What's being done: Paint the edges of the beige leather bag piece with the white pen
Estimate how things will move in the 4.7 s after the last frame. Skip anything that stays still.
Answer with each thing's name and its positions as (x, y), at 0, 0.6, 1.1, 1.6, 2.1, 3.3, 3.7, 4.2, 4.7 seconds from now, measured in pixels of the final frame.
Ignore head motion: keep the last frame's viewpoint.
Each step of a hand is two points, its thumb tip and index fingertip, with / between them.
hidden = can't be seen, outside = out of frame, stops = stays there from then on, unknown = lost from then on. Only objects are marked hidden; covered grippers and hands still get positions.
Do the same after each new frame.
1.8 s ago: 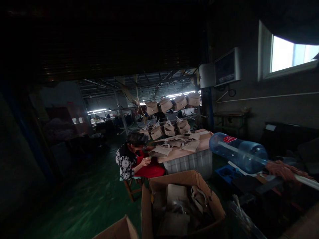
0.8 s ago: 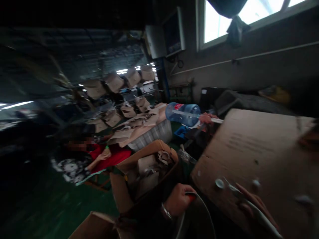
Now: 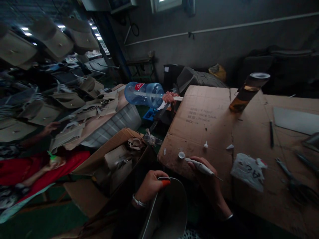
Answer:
white pen: (203, 168) (205, 164) (195, 169) (194, 169) (196, 166) (198, 163) (192, 165) (188, 162) (203, 171)
beige leather bag piece: (167, 210) (166, 214) (168, 218) (168, 221) (171, 222) (163, 214) (163, 216) (166, 217) (158, 218)
left hand: (171, 183)/(171, 182) (171, 183)/(171, 182) (174, 185)/(174, 184) (174, 187)/(175, 187) (179, 193)/(178, 193) (169, 175)/(168, 174) (169, 177)/(169, 175) (171, 178)/(171, 179) (154, 177)/(152, 177)
right hand: (190, 166)/(190, 161) (191, 163)/(193, 160) (184, 171)/(184, 173) (184, 172)/(185, 176) (188, 167)/(191, 173) (187, 164)/(187, 165) (181, 168)/(181, 169) (180, 165)/(179, 167) (189, 168)/(187, 158)

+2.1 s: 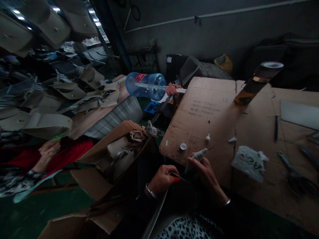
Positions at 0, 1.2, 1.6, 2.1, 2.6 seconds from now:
white pen: (197, 157) (200, 154) (193, 156) (190, 152) (204, 161)
beige leather bag piece: (172, 206) (164, 199) (164, 200) (167, 202) (159, 202)
left hand: (180, 181)/(179, 181) (170, 164)/(169, 164) (170, 166)/(170, 165) (172, 167)/(172, 168) (155, 165)/(154, 166)
right hand: (189, 157)/(191, 163) (189, 154)/(189, 155) (182, 157)/(183, 159) (181, 155)/(180, 157) (191, 158)/(189, 149)

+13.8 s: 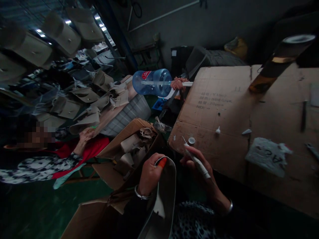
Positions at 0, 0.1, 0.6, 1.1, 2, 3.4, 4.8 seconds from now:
white pen: (199, 164) (210, 159) (214, 150) (213, 147) (207, 148) (211, 149) (207, 155)
beige leather bag piece: (162, 199) (165, 196) (172, 188) (173, 191) (174, 196) (174, 194) (174, 199)
left hand: (165, 161)/(169, 161) (167, 158)/(170, 158) (179, 154)/(181, 155) (182, 156)/(183, 156) (185, 160)/(185, 159) (179, 160)/(178, 159) (181, 164)/(181, 164)
right hand: (188, 162)/(187, 149) (198, 157)/(196, 145) (199, 147)/(200, 144) (198, 146)/(200, 143) (196, 149)/(196, 151) (198, 147)/(199, 146) (193, 157)/(193, 159)

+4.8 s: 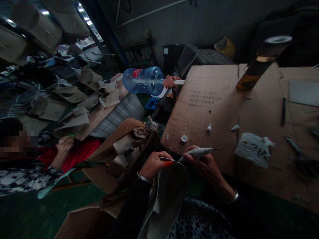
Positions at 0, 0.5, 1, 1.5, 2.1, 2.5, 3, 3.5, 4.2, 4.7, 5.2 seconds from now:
white pen: (198, 153) (195, 147) (204, 147) (175, 172) (172, 172) (172, 172) (181, 166) (166, 170) (154, 170) (156, 172) (165, 164)
beige leather bag piece: (167, 199) (169, 200) (168, 200) (155, 196) (152, 195) (153, 197) (124, 180) (128, 165) (129, 169) (130, 172) (133, 177)
left hand: (174, 163)/(174, 163) (176, 165)/(176, 165) (172, 164)/(171, 165) (149, 164)/(148, 165) (148, 163)/(148, 161) (148, 164)/(149, 165) (90, 164)/(81, 164) (102, 174)/(96, 173) (107, 174)/(104, 173) (109, 175)/(104, 174) (103, 182)/(92, 177)
right hand: (185, 156)/(185, 158) (185, 152)/(184, 154) (192, 148)/(189, 147) (164, 171)/(162, 163) (163, 168)/(160, 164) (163, 169)/(160, 164) (170, 160)/(170, 152) (159, 169)/(156, 156) (158, 167)/(146, 165) (158, 172)/(147, 169) (159, 169)/(155, 160)

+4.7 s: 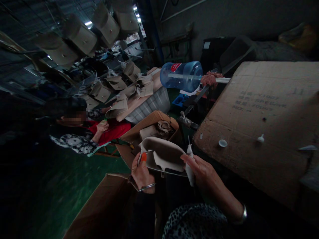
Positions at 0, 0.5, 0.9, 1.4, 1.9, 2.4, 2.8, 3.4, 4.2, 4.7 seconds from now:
white pen: (190, 166) (200, 161) (202, 153) (197, 154) (214, 154) (215, 156) (270, 162) (253, 154) (256, 152) (249, 153)
beige leather bag piece: (163, 157) (166, 163) (168, 168) (191, 187) (192, 198) (196, 200) (203, 194) (206, 193) (204, 196) (204, 198)
left hand: (145, 154)/(140, 152) (143, 158)/(134, 151) (162, 155)/(168, 149) (177, 168)/(178, 146) (200, 164)/(205, 156) (200, 160)/(202, 158) (204, 156)/(206, 156) (212, 158)/(210, 157) (216, 162)/(214, 161) (217, 164)/(215, 163)
right hand: (192, 167)/(181, 159) (192, 164)/(190, 154) (198, 159)/(194, 149) (189, 158)/(190, 144) (200, 157)/(206, 143) (205, 155)/(207, 144) (246, 151)/(245, 145) (235, 150)/(237, 148) (240, 150)/(238, 152) (233, 152)/(232, 156)

